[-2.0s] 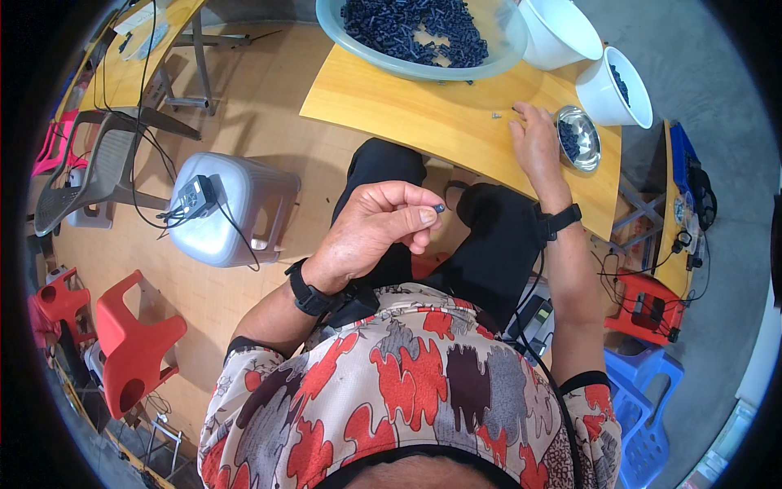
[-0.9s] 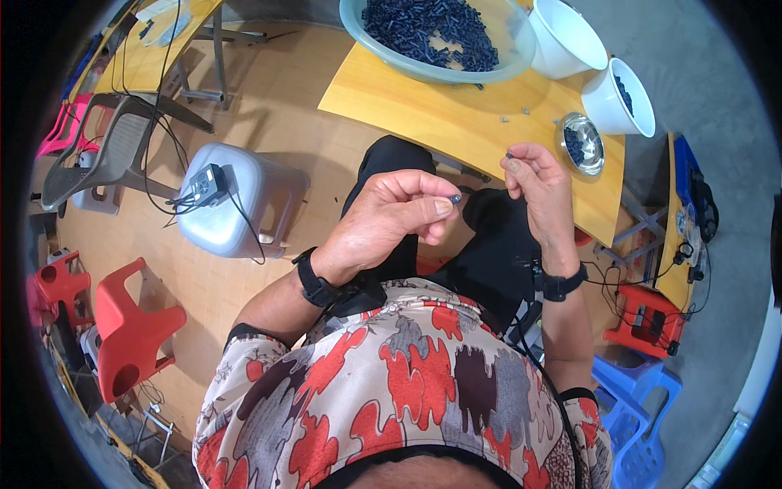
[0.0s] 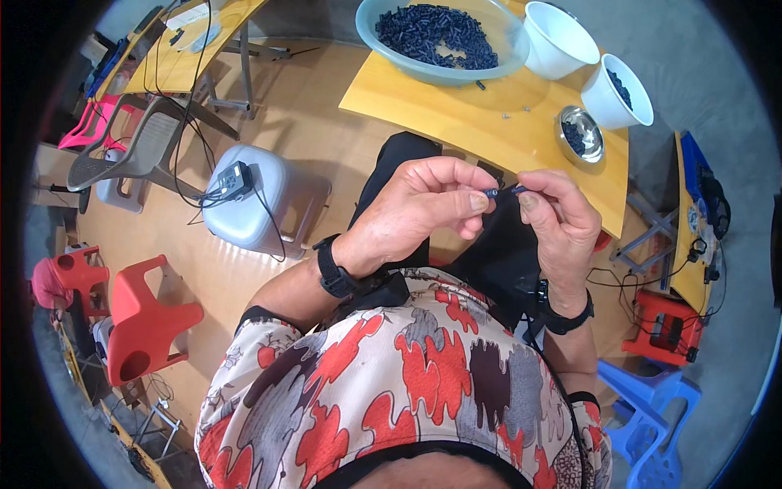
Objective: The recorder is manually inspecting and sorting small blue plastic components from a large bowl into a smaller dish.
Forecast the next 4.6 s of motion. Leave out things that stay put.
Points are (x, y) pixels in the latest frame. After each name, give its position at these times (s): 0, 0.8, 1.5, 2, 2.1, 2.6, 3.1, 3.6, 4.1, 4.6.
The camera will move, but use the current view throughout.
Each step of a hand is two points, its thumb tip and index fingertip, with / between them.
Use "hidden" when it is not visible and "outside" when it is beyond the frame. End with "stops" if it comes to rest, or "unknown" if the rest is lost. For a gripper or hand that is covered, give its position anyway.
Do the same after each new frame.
small blue plastic sleeve: (491, 193) (490, 197) (487, 200) (484, 204) (487, 200) (483, 200) (479, 202) (480, 202) (476, 200) (475, 198)
thin dark blue plastic pin: (518, 189) (507, 196) (496, 199) (498, 198) (498, 198) (498, 199) (496, 201) (508, 199) (502, 197) (496, 197)
left hand: (476, 200)/(490, 190) (476, 202)/(488, 194) (474, 203)/(486, 196) (474, 207)/(484, 205) (474, 205)/(484, 203) (472, 206)/(482, 198) (469, 208)/(478, 197) (470, 210)/(480, 200) (466, 210)/(475, 193) (466, 207)/(475, 196)
right hand: (519, 199)/(520, 181) (509, 206)/(512, 189) (504, 204)/(503, 192) (495, 211)/(492, 197) (494, 214)/(493, 190) (502, 210)/(504, 189) (496, 211)/(500, 192) (505, 211)/(508, 190) (502, 210)/(502, 188) (496, 209)/(495, 190)

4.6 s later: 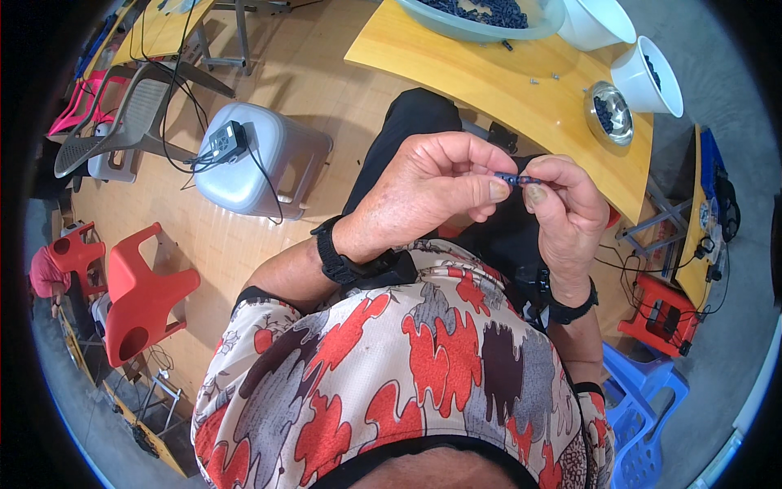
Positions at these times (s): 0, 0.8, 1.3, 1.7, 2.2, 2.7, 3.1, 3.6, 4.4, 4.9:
left hand: (496, 188)/(507, 176) (496, 186)/(506, 178) (499, 186)/(508, 174) (496, 189)/(508, 176) (493, 182)/(503, 169) (493, 192)/(503, 165) (494, 186)/(500, 160) (491, 186)/(499, 165) (492, 182)/(501, 167) (494, 188)/(499, 175)
right hand: (528, 192)/(530, 172) (527, 187)/(528, 167) (523, 188)/(521, 173) (521, 187)/(523, 174) (518, 188)/(521, 172) (518, 187)/(523, 168) (513, 180)/(513, 165) (516, 178)/(515, 163) (520, 178)/(518, 163) (524, 180)/(519, 161)

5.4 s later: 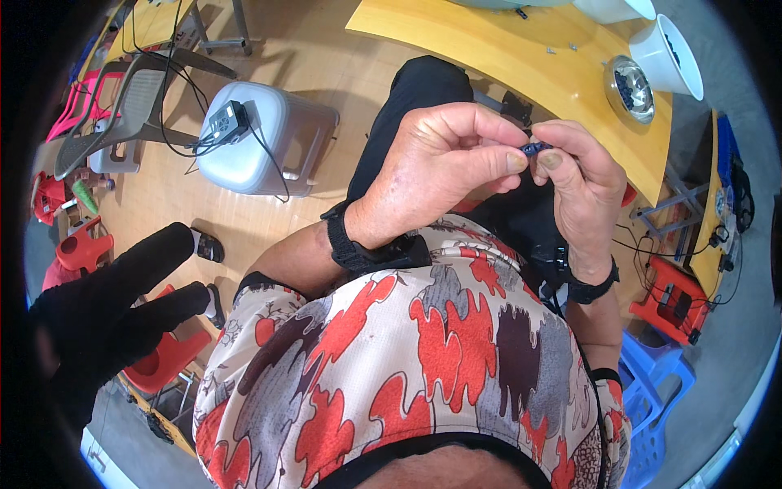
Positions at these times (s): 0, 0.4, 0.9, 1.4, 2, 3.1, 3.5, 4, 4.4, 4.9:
small blue plastic sleeve: (529, 150) (530, 148) (531, 142) (540, 138) (536, 144) (535, 162) (533, 156) (531, 148) stops
thin dark blue plastic pin: (542, 147) (547, 145) (547, 137) (554, 132) (544, 139) hidden hidden hidden hidden hidden
left hand: (511, 161)/(516, 150) (512, 158)/(518, 145) (512, 153)/(520, 140) (518, 147)/(526, 135) (520, 144)/(529, 144) (521, 172)/(532, 179) (524, 170)/(533, 181) (517, 161)/(519, 177) (519, 166)/(511, 189) (518, 156)/(518, 176)
right hand: (540, 158)/(535, 133) (548, 162)/(553, 136) (527, 162)/(555, 127) (514, 153)/(547, 111) (521, 158)/(536, 120) (515, 164)/(530, 139) (514, 164)/(526, 140) (515, 162)/(534, 147) (507, 167)/(533, 165) (526, 166)/(525, 135)

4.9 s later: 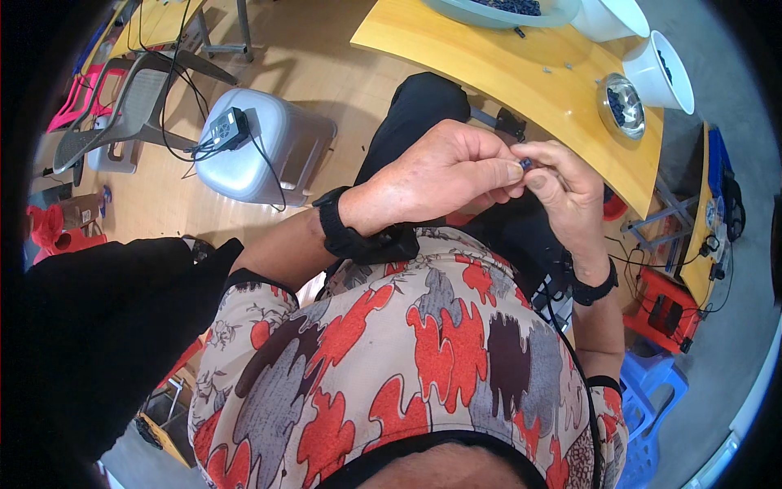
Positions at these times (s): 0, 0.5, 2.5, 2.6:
small blue plastic sleeve: (525, 164) (525, 182) hidden hidden
left hand: (512, 172)/(511, 191) (512, 188)/(514, 205) (455, 111)/(453, 140) (456, 111)/(453, 140)
right hand: (519, 181)/(518, 151) (529, 180)/(526, 177) (532, 158)/(530, 153) (534, 158)/(531, 153)

